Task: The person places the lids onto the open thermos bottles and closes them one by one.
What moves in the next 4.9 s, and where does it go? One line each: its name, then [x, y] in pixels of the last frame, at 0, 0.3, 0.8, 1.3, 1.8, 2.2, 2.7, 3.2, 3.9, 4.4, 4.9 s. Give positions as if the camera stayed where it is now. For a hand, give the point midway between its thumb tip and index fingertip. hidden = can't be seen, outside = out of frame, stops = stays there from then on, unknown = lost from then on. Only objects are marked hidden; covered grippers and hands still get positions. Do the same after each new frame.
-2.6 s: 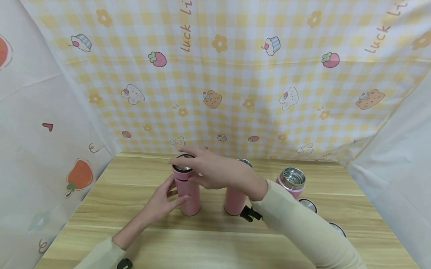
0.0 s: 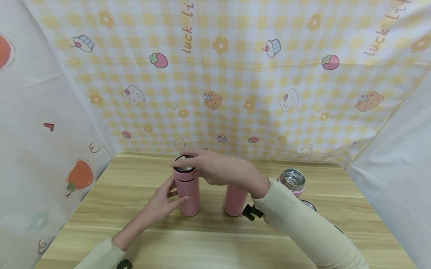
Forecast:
right hand: [183, 170] [185, 169] [183, 169] [179, 169] [179, 171] [176, 172] [177, 171] [175, 174] [184, 171] [184, 171] [180, 171]

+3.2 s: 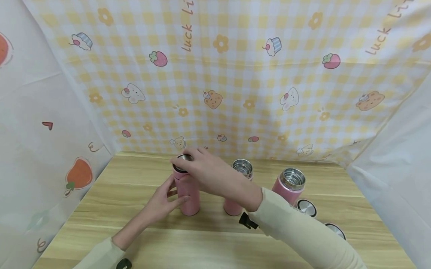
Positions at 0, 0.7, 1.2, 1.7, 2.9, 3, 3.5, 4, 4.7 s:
right hand: [174, 173] [183, 171] [184, 171] [179, 171] [183, 171] [182, 171] [179, 172] [180, 171] [175, 174]

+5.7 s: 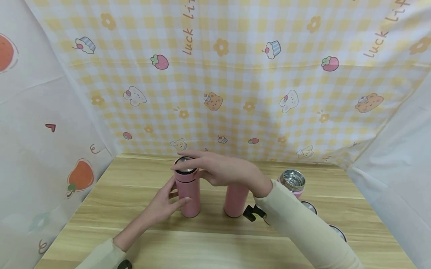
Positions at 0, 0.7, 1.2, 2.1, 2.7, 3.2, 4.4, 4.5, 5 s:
right hand: [183, 173] [187, 173] [183, 174] [180, 172] [179, 173] [179, 173] [176, 174] [176, 176] [175, 178]

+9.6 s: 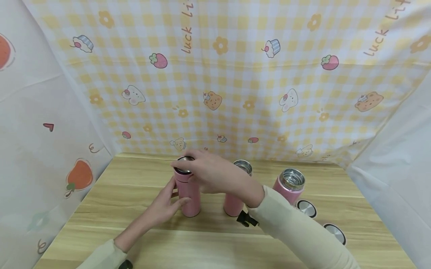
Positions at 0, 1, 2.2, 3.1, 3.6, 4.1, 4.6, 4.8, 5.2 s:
right hand: [181, 174] [179, 174] [180, 173] [175, 178] [175, 177] [176, 176] [173, 175] [172, 172] [204, 154]

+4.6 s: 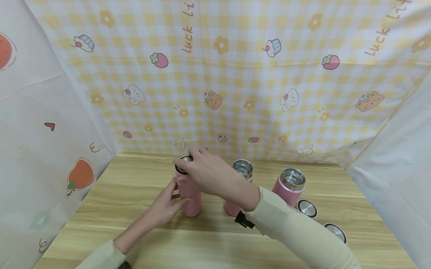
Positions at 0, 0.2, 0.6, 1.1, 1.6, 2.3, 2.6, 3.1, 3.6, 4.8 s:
left hand: [186, 186] [186, 188] [183, 191] [174, 211] [188, 227] [217, 204] [223, 196] [230, 189] [236, 188] [239, 185]
right hand: [174, 174] [172, 171] [204, 153] [253, 152] [288, 159] [318, 184] [316, 196] [308, 208] [302, 213] [298, 213]

